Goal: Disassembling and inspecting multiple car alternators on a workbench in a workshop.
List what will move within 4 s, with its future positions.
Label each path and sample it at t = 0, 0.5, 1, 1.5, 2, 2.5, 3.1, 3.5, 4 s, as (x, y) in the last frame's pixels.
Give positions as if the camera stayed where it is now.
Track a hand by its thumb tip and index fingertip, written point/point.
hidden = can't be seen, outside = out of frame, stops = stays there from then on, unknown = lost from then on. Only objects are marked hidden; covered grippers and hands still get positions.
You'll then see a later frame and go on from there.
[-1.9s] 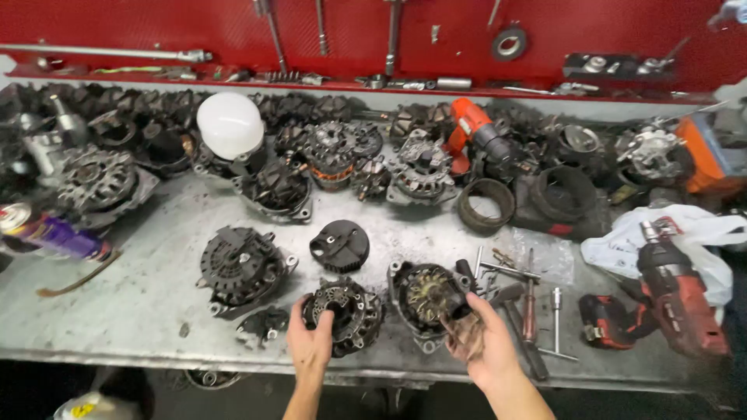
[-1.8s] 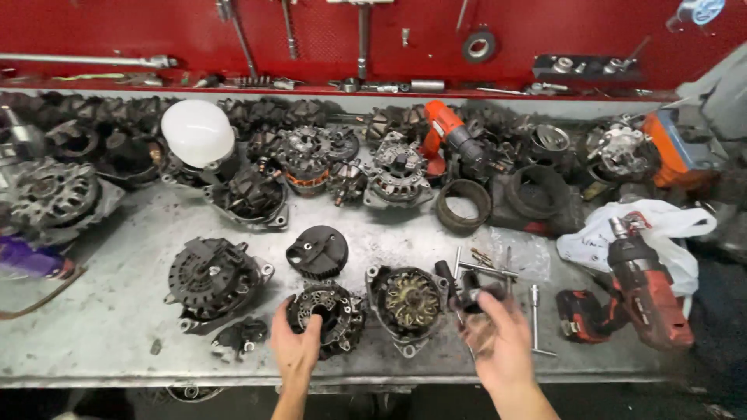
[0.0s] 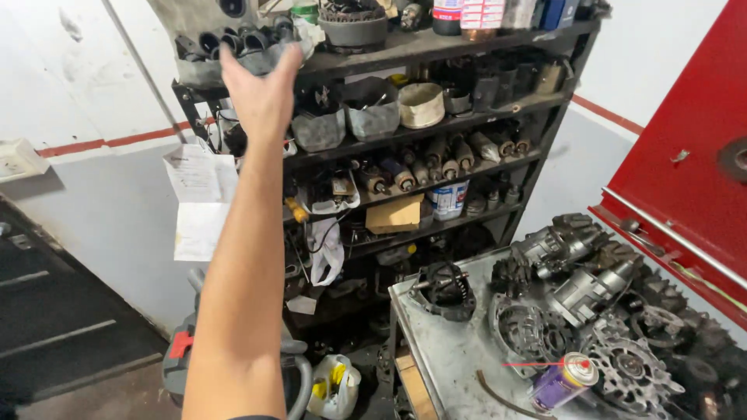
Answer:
small black plastic sleeve: hidden (458, 388) outside outside outside outside outside outside outside
left hand: (296, 52)/(222, 47) (470, 413)/(473, 383) outside outside outside outside outside outside outside

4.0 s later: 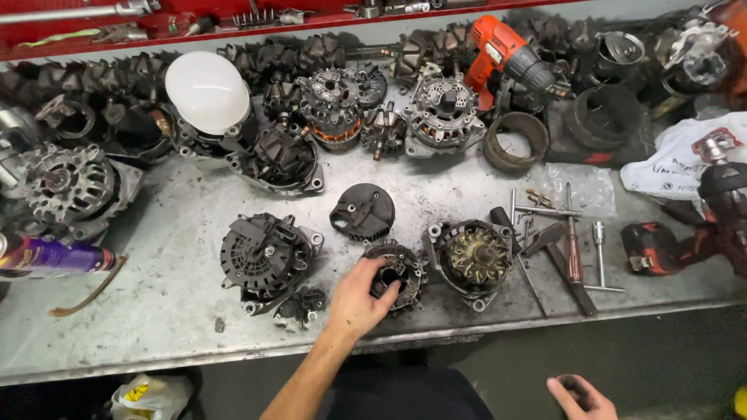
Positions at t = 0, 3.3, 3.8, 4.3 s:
alternator rear housing with copper stator: (392, 278) (344, 303) stops
left hand: (394, 285)/(384, 261) (309, 311)/(335, 301) stops

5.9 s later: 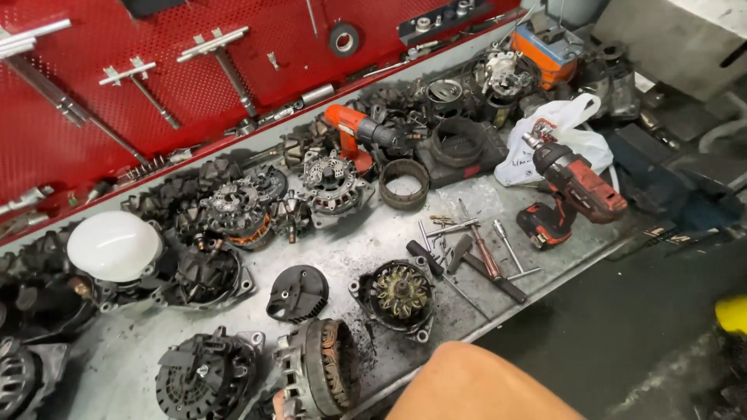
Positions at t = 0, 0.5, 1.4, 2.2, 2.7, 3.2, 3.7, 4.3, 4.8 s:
alternator rear housing with copper stator: (314, 370) (321, 376) (345, 381) (352, 377) (357, 397) (353, 399) (349, 403) (345, 402) (368, 388)
left hand: (293, 418)/(296, 418) (285, 388)/(313, 373) (292, 377)/(311, 353) (323, 406)/(325, 364) outside/(315, 361) outside/(307, 363) outside/(311, 367) outside/(310, 377) outside/(318, 359)

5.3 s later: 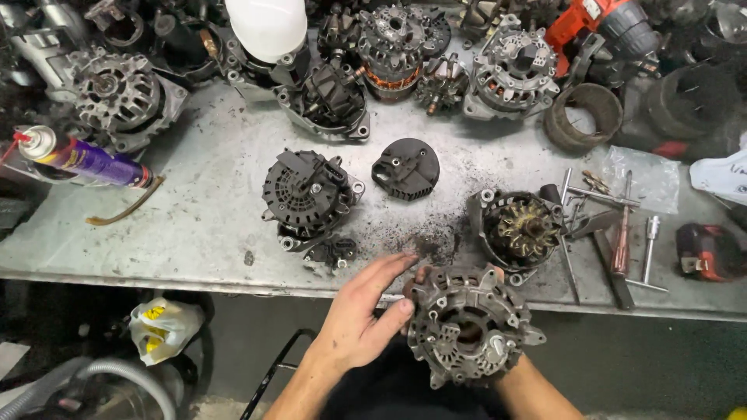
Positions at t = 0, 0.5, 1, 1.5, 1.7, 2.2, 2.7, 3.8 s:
alternator rear housing with copper stator: (469, 325) (458, 304) (440, 293) (428, 296) (411, 282) (407, 265) (411, 268) (389, 278)
left hand: (411, 306)/(414, 261) (414, 383)/(411, 261) (413, 352)/(397, 249) (406, 345)/(390, 255) (398, 324)/(373, 244) (405, 312)/(383, 240) (408, 311)/(389, 247) (362, 322)/(334, 272)
right hand: (475, 266)/(445, 264) (479, 267)/(457, 267) (455, 254)/(434, 256) (453, 255)/(434, 257) (471, 255)/(451, 254) (493, 291)/(482, 295) (514, 282)/(519, 274) (469, 270)/(467, 274)

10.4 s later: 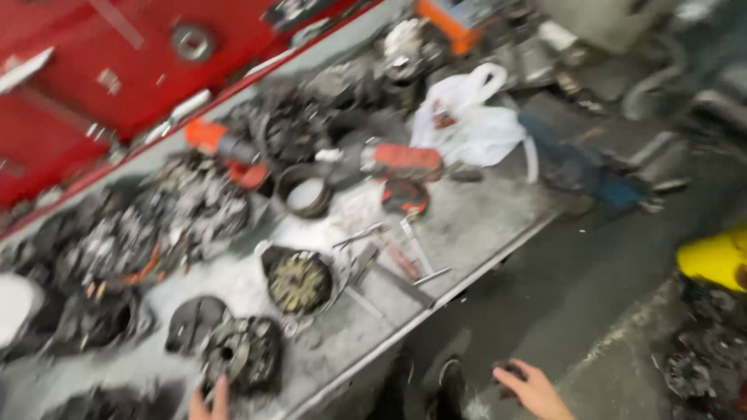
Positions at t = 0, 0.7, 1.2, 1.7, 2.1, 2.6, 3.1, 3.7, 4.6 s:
alternator rear housing with copper stator: (242, 355) (255, 348) (259, 356) (419, 324) (535, 278) (542, 254) (539, 260) (566, 240) (561, 219)
steel vise handle: hidden hidden hidden (657, 207) (657, 207) (657, 207) (657, 207) (657, 207) (698, 177)
left hand: (222, 385)/(213, 382) (223, 340)/(226, 351) (231, 362)/(218, 372) (388, 332)/(367, 327) (488, 280)/(478, 265) (478, 223)/(509, 243) (487, 239)/(522, 239) (503, 223)/(533, 225) (526, 188)/(540, 199)
right hand: (500, 374)/(497, 370) (471, 362)/(468, 360) (479, 367)/(481, 360) (493, 354)/(478, 297) (572, 289)/(557, 259) (592, 250)/(559, 220) (646, 207)/(623, 198) (608, 264)/(587, 230) (714, 201)/(676, 211)

